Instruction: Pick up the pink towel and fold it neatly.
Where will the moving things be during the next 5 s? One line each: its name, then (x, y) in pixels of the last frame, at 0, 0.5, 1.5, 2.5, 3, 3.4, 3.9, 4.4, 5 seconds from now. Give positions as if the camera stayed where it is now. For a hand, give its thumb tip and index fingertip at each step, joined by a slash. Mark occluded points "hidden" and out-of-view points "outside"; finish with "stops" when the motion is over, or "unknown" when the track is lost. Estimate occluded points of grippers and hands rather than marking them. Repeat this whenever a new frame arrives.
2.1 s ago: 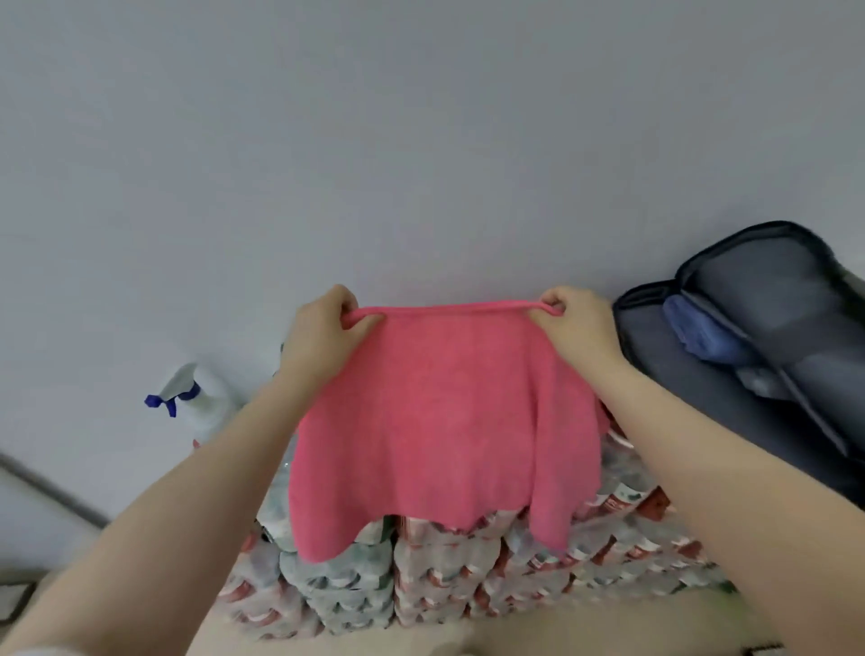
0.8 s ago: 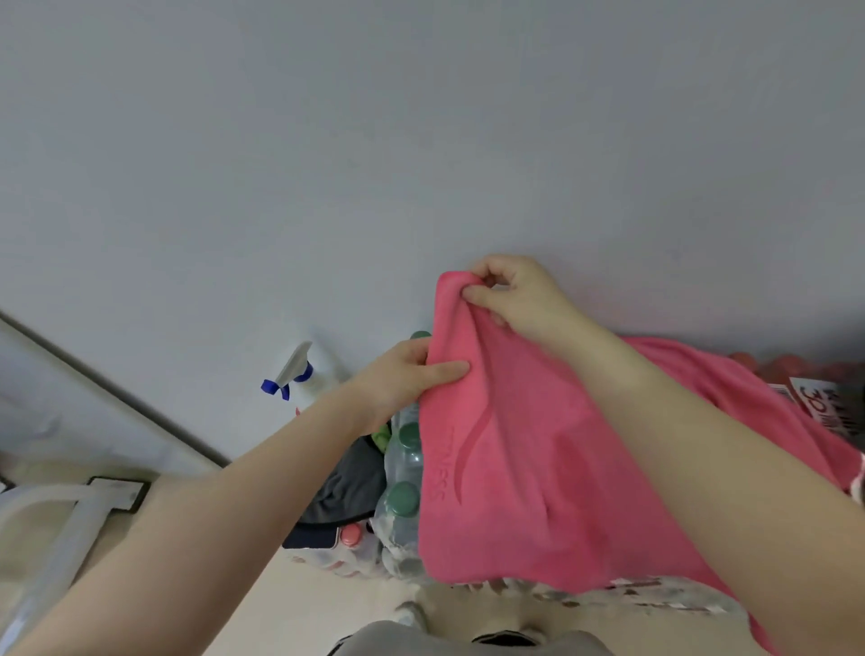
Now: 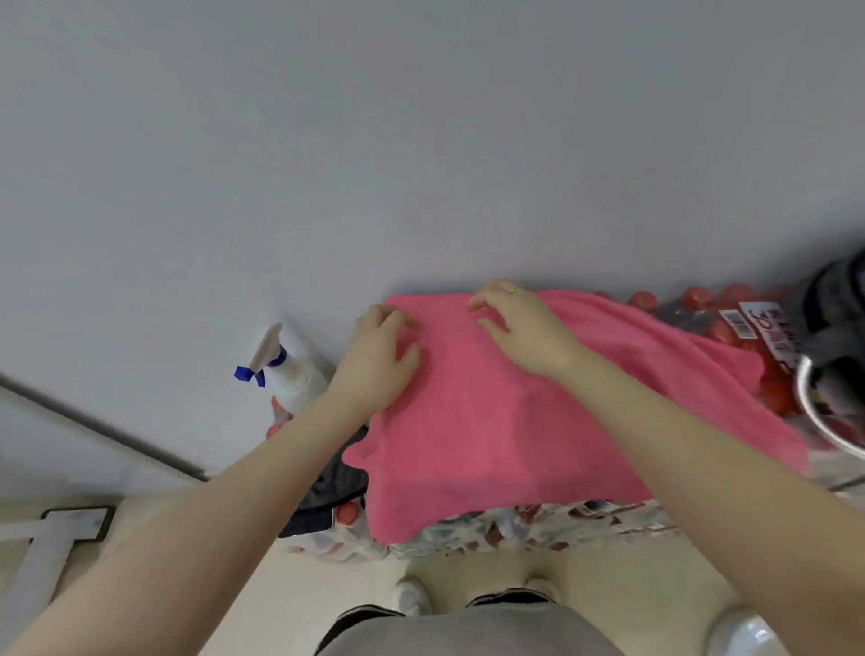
pink towel: (541, 413) (554, 404) (640, 395) (466, 415) (441, 411) (437, 421) (439, 426) (535, 461) outside
left hand: (418, 342)/(415, 328) (656, 375)/(647, 339) (735, 317)/(727, 296) (369, 325)/(377, 326) (353, 293)/(356, 299) (373, 291)/(377, 293) (403, 293)/(404, 301) (478, 345)/(489, 376) outside
right hand: (484, 320)/(471, 311) (722, 351)/(709, 333) (707, 287)/(708, 280) (387, 320)/(386, 319) (382, 306)/(377, 310) (385, 296)/(385, 294) (405, 292)/(415, 292) (580, 386)/(599, 377) outside

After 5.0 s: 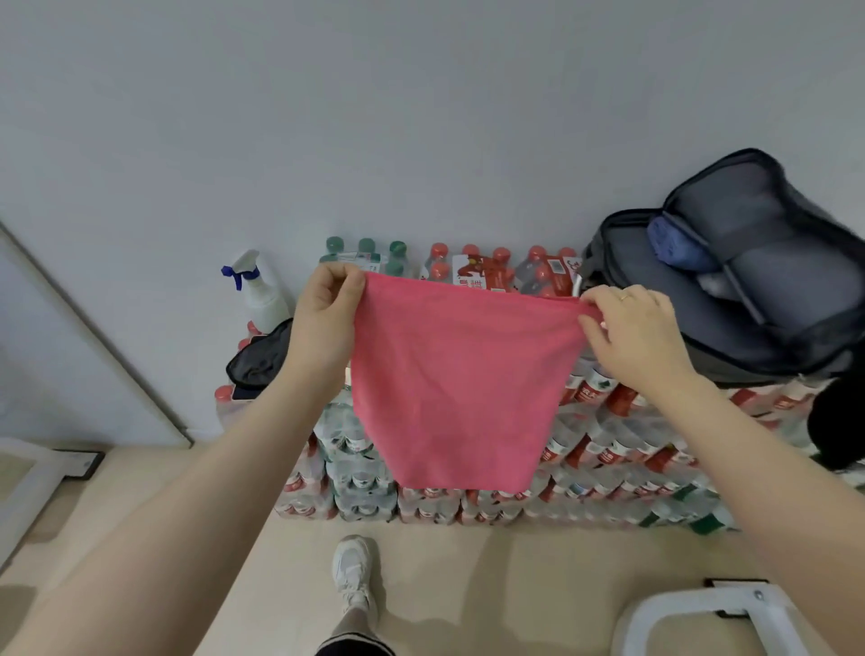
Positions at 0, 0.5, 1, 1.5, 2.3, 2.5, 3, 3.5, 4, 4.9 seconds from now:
pink towel: (459, 379) (456, 350) (436, 301) (432, 304) (428, 287) (428, 289) (430, 285) (428, 292) (429, 296) (439, 300)
left hand: (357, 270)/(364, 278) (358, 288)/(365, 293) (358, 226)/(362, 227) (354, 229)/(357, 227) (349, 318)/(351, 327) (351, 316)/(354, 329) (343, 317)/(335, 319) (346, 338)/(344, 348) (346, 335)/(336, 341) (367, 349)/(360, 351)
right hand: (583, 311)/(590, 305) (579, 316)/(567, 305) (509, 237)/(510, 240) (491, 241)/(488, 232) (518, 321)/(525, 322) (511, 323)/(514, 335) (509, 329)/(510, 331) (499, 346)/(500, 350) (509, 354)/(520, 348) (530, 339)/(528, 335)

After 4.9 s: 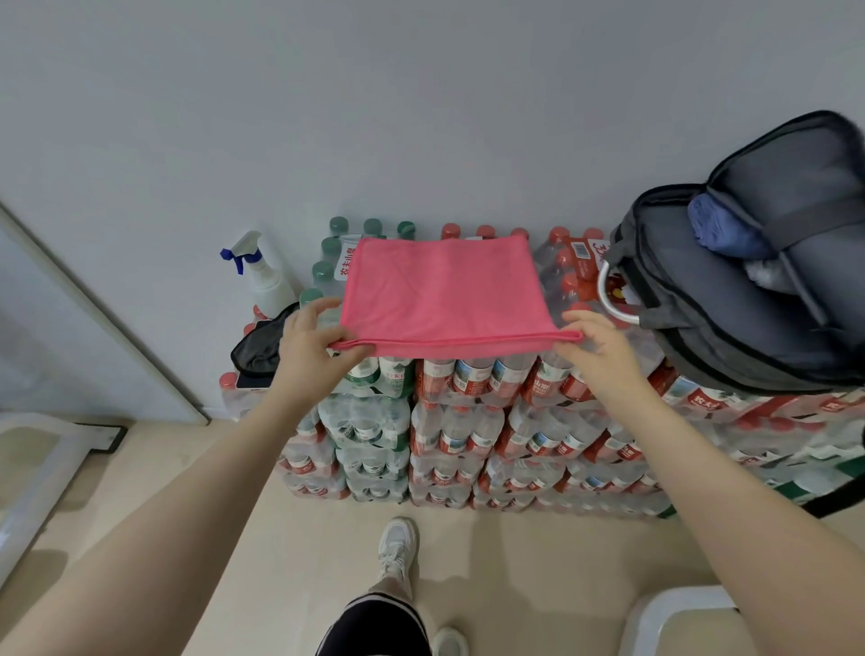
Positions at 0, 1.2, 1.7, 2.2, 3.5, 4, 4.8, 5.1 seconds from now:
pink towel: (446, 293) (446, 276) (439, 268) (448, 270) (460, 262) (457, 270) (450, 262) (455, 257)
left hand: (367, 348)/(359, 349) (374, 225)/(373, 237) (426, 254)/(420, 235) (429, 245)/(412, 226) (464, 244)/(474, 224) (465, 252)/(464, 228) (436, 246)/(423, 249) (448, 231)/(443, 223)
right hand: (549, 339)/(546, 335) (523, 234)/(521, 241) (428, 259)/(429, 234) (505, 255)/(533, 246) (471, 251)/(476, 246) (463, 257)/(470, 225) (465, 247)/(462, 224) (461, 256)/(470, 229)

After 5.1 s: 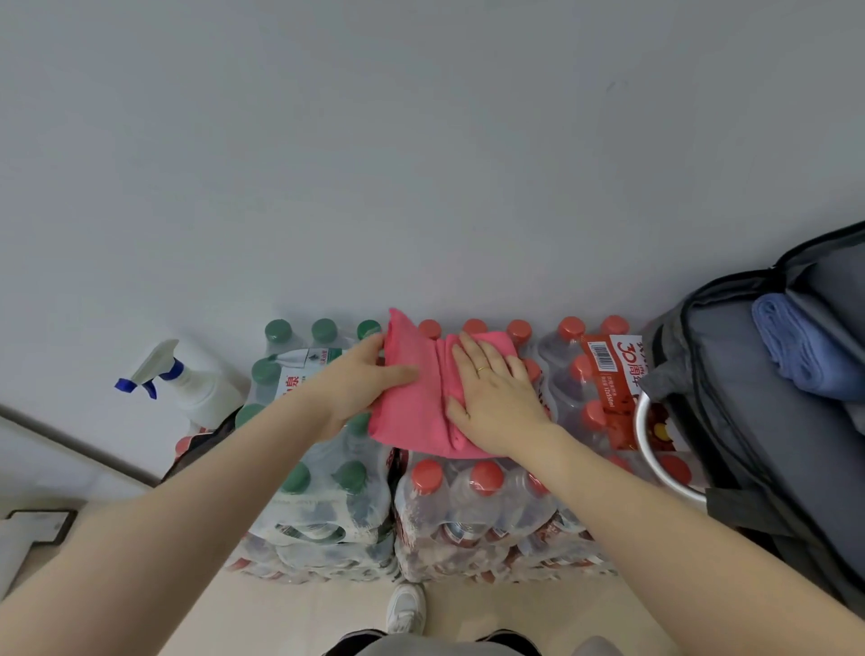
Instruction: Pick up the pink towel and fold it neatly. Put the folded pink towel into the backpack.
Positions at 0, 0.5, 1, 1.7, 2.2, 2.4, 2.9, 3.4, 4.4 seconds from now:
pink towel: (435, 392) (496, 394) (488, 387) (490, 385) (485, 335) (495, 348) (680, 371) (796, 421) outside
gray backpack: (776, 403) (776, 403) (776, 403) (776, 403) (776, 403) (776, 403) outside outside outside
left hand: (422, 369)/(417, 345) (495, 370)/(500, 355) (520, 463)/(490, 340) (515, 375)/(508, 345) (482, 310)/(501, 327) (484, 314)/(492, 318) (690, 307)/(716, 309) (857, 369)/(845, 369) outside
right hand: (444, 389)/(454, 338) (514, 346)/(503, 348) (493, 402)/(508, 348) (492, 371)/(495, 351) (459, 364)/(470, 312) (466, 400)/(462, 345) (863, 458)/outside outside outside

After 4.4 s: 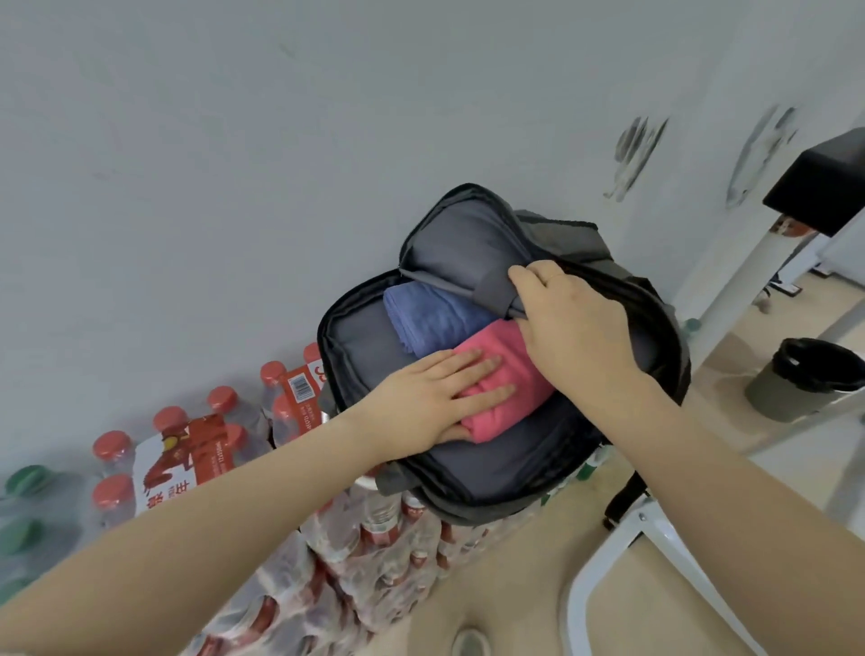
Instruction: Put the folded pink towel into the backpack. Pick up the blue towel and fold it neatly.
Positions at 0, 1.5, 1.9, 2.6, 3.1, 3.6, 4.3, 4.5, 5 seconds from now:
gray backpack: (507, 358) (485, 389) stops
left hand: (477, 430)/(501, 387) outside unknown
right hand: (528, 303)/(518, 265) outside unknown

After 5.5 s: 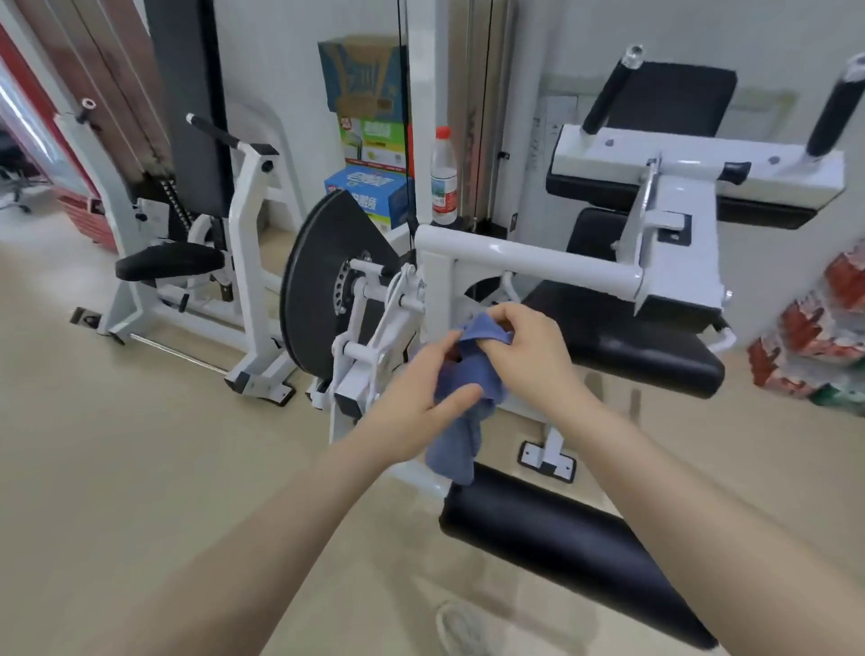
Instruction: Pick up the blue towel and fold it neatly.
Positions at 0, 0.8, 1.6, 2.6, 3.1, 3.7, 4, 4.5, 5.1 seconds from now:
blue towel: (466, 392) (771, 554) outside outside outside outside outside outside outside
left hand: (486, 382)/(477, 333) (856, 574)/(841, 583) outside outside outside outside outside outside outside
right hand: (477, 322)/(475, 328) outside outside outside outside outside outside outside outside

